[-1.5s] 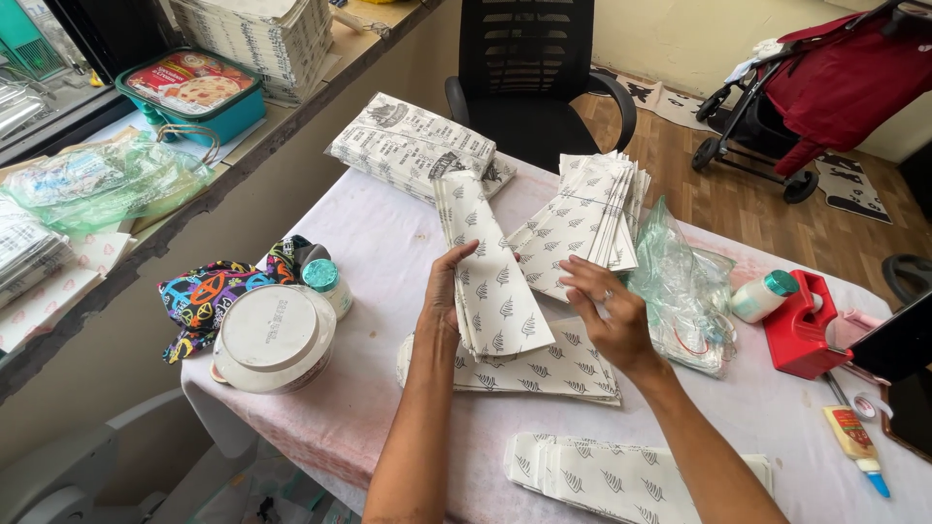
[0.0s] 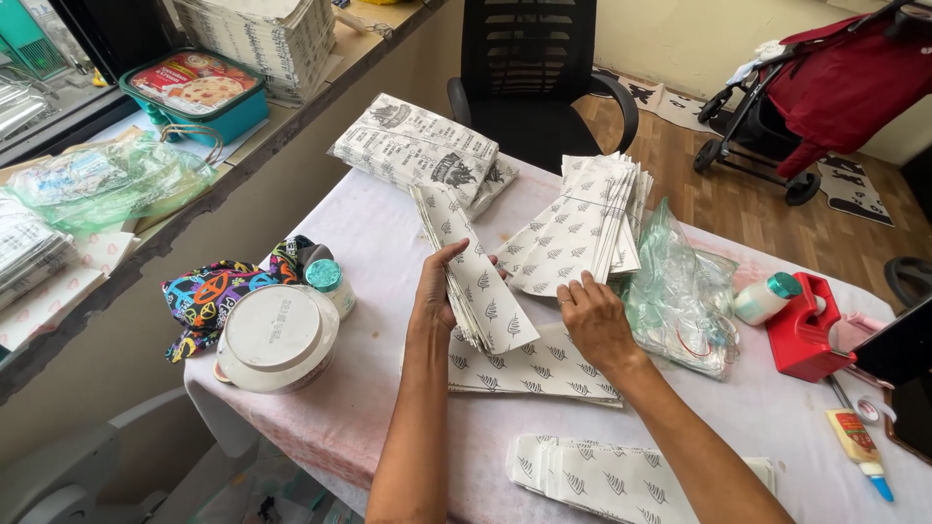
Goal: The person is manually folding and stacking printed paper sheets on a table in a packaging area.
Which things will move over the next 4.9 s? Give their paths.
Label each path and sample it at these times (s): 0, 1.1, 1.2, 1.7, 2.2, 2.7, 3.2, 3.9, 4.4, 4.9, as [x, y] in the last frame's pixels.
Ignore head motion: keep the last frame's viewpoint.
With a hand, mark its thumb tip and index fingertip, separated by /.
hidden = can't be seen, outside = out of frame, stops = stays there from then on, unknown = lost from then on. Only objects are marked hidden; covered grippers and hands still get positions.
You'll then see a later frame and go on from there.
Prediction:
bunch of leaf-print paper sleeves: [473, 272] [472, 266] [463, 259] [485, 285] [530, 358] stops
leaf-print paper sleeve: hidden hidden hidden hidden hidden [561, 271] [595, 394] [662, 480] [649, 464] [633, 485]
left hand: [471, 242]/[483, 252] [465, 246]/[479, 249] [453, 239]/[464, 239] [492, 289]/[480, 290] [517, 345]/[510, 362] [474, 295]/[497, 311] [590, 413]/[598, 397] outside/[607, 471] [592, 517]/[589, 482] outside/[576, 493]
right hand: [571, 304]/[562, 291] [557, 312]/[554, 294] [561, 303]/[557, 295] [570, 319]/[580, 290] [588, 309]/[589, 293] [594, 333]/[581, 325] [668, 435]/[679, 391] [778, 452]/[727, 425] [744, 458]/[720, 431] [723, 458]/[723, 433]

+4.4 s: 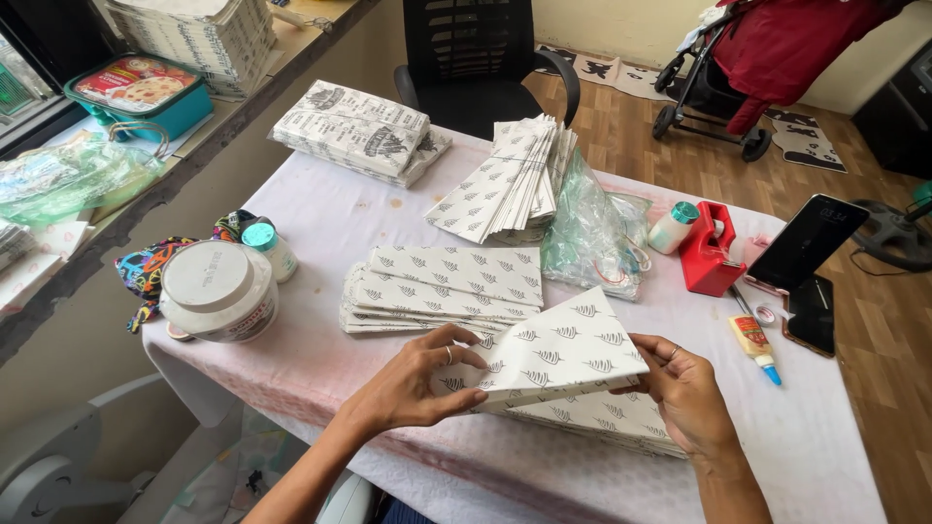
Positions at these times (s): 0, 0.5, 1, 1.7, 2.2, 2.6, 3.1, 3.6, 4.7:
small white bottle with teal cap: [268, 249] [268, 249] [268, 249] [268, 249] [268, 249] [307, 223] [349, 195] stops
leaf-print paper sleeve: [542, 358] [535, 382] [348, 224] [328, 193] stops
leaf-print paper sleeve: hidden hidden [650, 319] [598, 372] [581, 389] [567, 386] [567, 386] [567, 386] [570, 418]
left hand: [482, 395]/[486, 373] [467, 442]/[473, 381] [347, 257]/[321, 246] [361, 219]/[354, 220] [362, 229]/[356, 213] [288, 235]/[281, 216] [337, 182]/[345, 179] [541, 442]/[573, 346] [564, 448]/[577, 365]
right hand: [638, 354]/[623, 337] [633, 364]/[634, 344] [730, 403]/[713, 373] [702, 412]/[700, 396] [687, 423]/[688, 404] [689, 408]/[699, 397] [615, 434]/[627, 367] [604, 447]/[571, 351] [581, 451]/[576, 370]

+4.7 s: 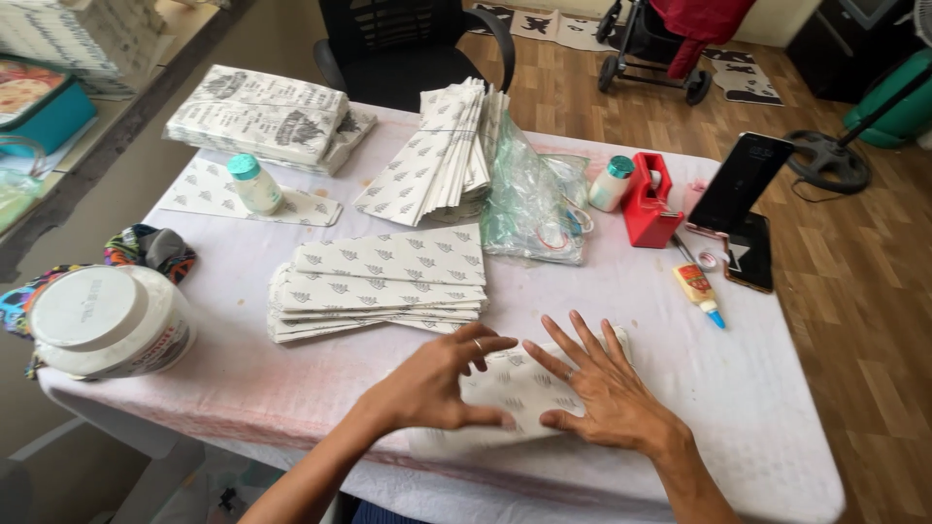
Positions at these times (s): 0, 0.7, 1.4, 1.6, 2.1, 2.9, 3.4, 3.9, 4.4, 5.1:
leaf-print paper sleeve: [517, 396] [502, 426] [502, 426] [502, 426] hidden hidden hidden hidden hidden hidden
leaf-print paper sleeve: hidden [408, 252] [466, 344] [488, 371] [364, 420] [462, 416] [381, 419] [497, 366] [500, 382] [500, 382]
leaf-print paper sleeve: hidden hidden hidden hidden [564, 388] [563, 357] hidden hidden hidden hidden
leaf-print paper sleeve: hidden hidden hidden hidden hidden hidden [566, 386] [512, 427] hidden hidden
left hand: [511, 429]/[520, 340] [404, 284]/[386, 227] [447, 389]/[444, 328] [465, 416]/[459, 340] [357, 461]/[356, 386] [447, 462]/[438, 387] [357, 470]/[352, 396] [461, 421]/[454, 338] [505, 444]/[511, 332] [386, 332]/[378, 247]
right hand: [536, 424]/[524, 343] [530, 424]/[518, 361] [555, 346]/[565, 329] [582, 363]/[584, 349] [622, 375]/[620, 355] [568, 402]/[565, 386] [629, 388]/[628, 359] [649, 354]/[644, 350] [572, 458]/[533, 341] [517, 418]/[502, 364]

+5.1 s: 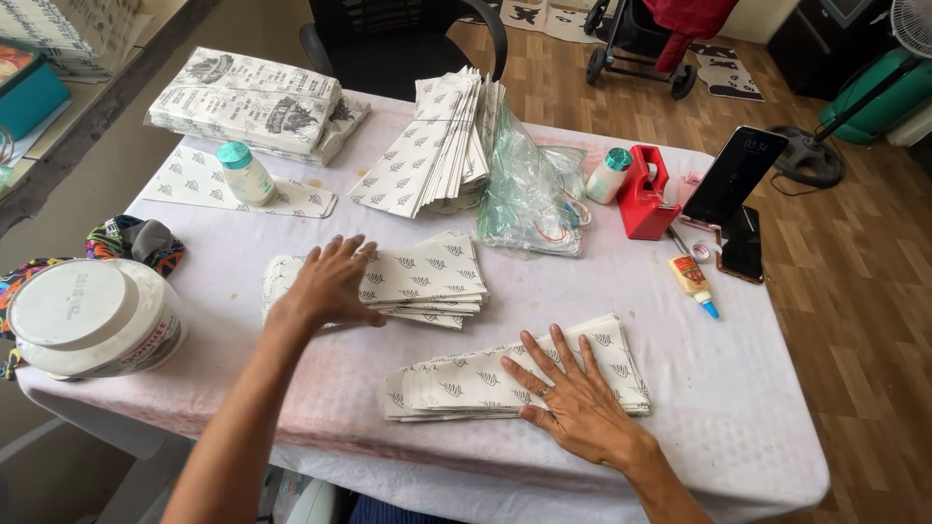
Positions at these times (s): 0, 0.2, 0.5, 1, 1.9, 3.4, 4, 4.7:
leaf-print paper sleeve: [396, 271] [397, 271] [399, 270] [397, 272] [488, 348] [282, 367] [532, 376] [501, 388]
left hand: [383, 327]/[373, 241] [381, 325]/[350, 283] [382, 325]/[353, 281] [372, 326]/[359, 267] [425, 404]/[442, 340] [224, 442]/[220, 365] [438, 369]/[430, 290] [386, 326]/[366, 272]
right hand: [518, 412]/[503, 358] [517, 415]/[508, 349] [539, 400]/[517, 334] [540, 389]/[519, 350] [572, 357]/[581, 320] [636, 354]/[625, 346] [628, 370]/[620, 356] [567, 373]/[553, 326]

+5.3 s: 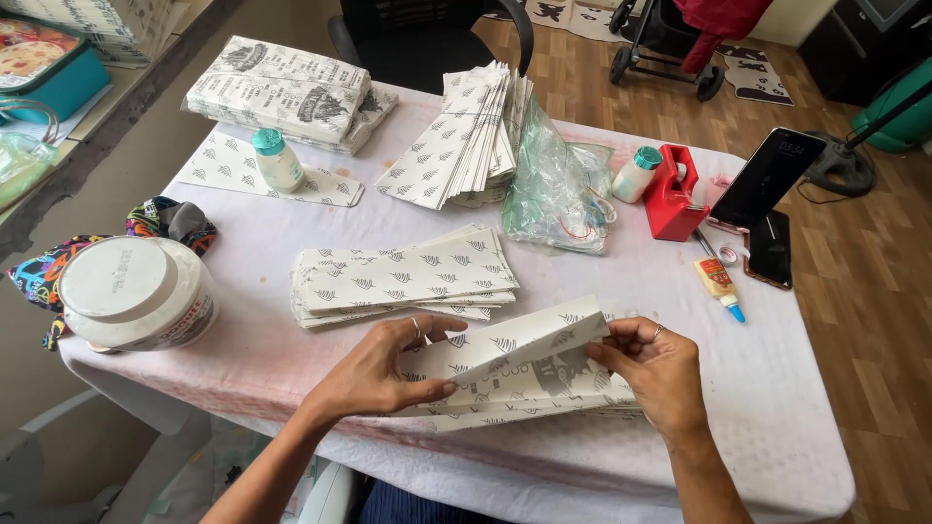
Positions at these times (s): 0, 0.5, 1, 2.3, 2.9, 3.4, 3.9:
leaf-print paper sleeve: [495, 352] [407, 387] [446, 381] [507, 392] [535, 365] [535, 365] hidden
leaf-print paper sleeve: hidden [587, 376] [568, 368] hidden hidden hidden hidden
leaf-print paper sleeve: hidden hidden hidden hidden [425, 267] [466, 291] [513, 351]
left hand: [447, 386]/[466, 329] [356, 432]/[365, 366] [399, 446]/[401, 379] [452, 444]/[463, 369] [405, 317]/[373, 274] [427, 352]/[404, 278] [457, 400]/[460, 338]
right hand: [591, 351]/[597, 327] [644, 362]/[642, 339] [607, 375]/[597, 358] [598, 393]/[597, 374] [558, 420]/[538, 372] [628, 323]/[602, 302] [601, 370]/[607, 327]

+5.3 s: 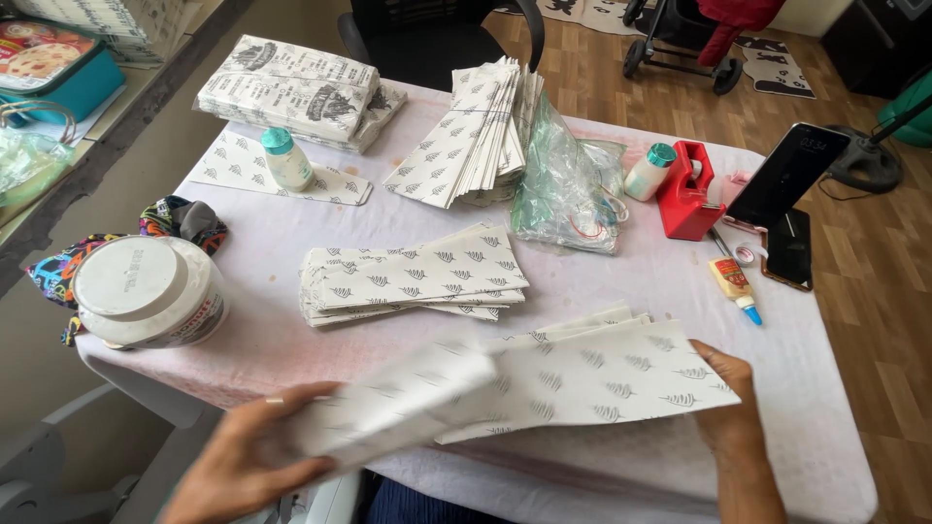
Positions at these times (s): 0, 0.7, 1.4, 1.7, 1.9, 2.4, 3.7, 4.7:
leaf-print paper sleeve: [386, 408] [544, 370] [537, 362] [537, 362] hidden hidden hidden hidden
leaf-print paper sleeve: hidden hidden [434, 270] [460, 288] [507, 337] [516, 357] [309, 384] [320, 371]
left hand: [330, 467]/[334, 390] [474, 425]/[488, 353] [403, 314]/[392, 264] [425, 354]/[402, 277] [456, 421]/[446, 320] [450, 423]/[457, 344] [241, 467]/[233, 382] [238, 458]/[239, 353]
right hand: [669, 368]/[661, 362] [609, 370]/[615, 329] [671, 366]/[685, 339] [629, 349]/[625, 330] [623, 337]/[595, 320] [637, 348]/[607, 335] [670, 371]/[664, 359] [667, 357]/[659, 350]

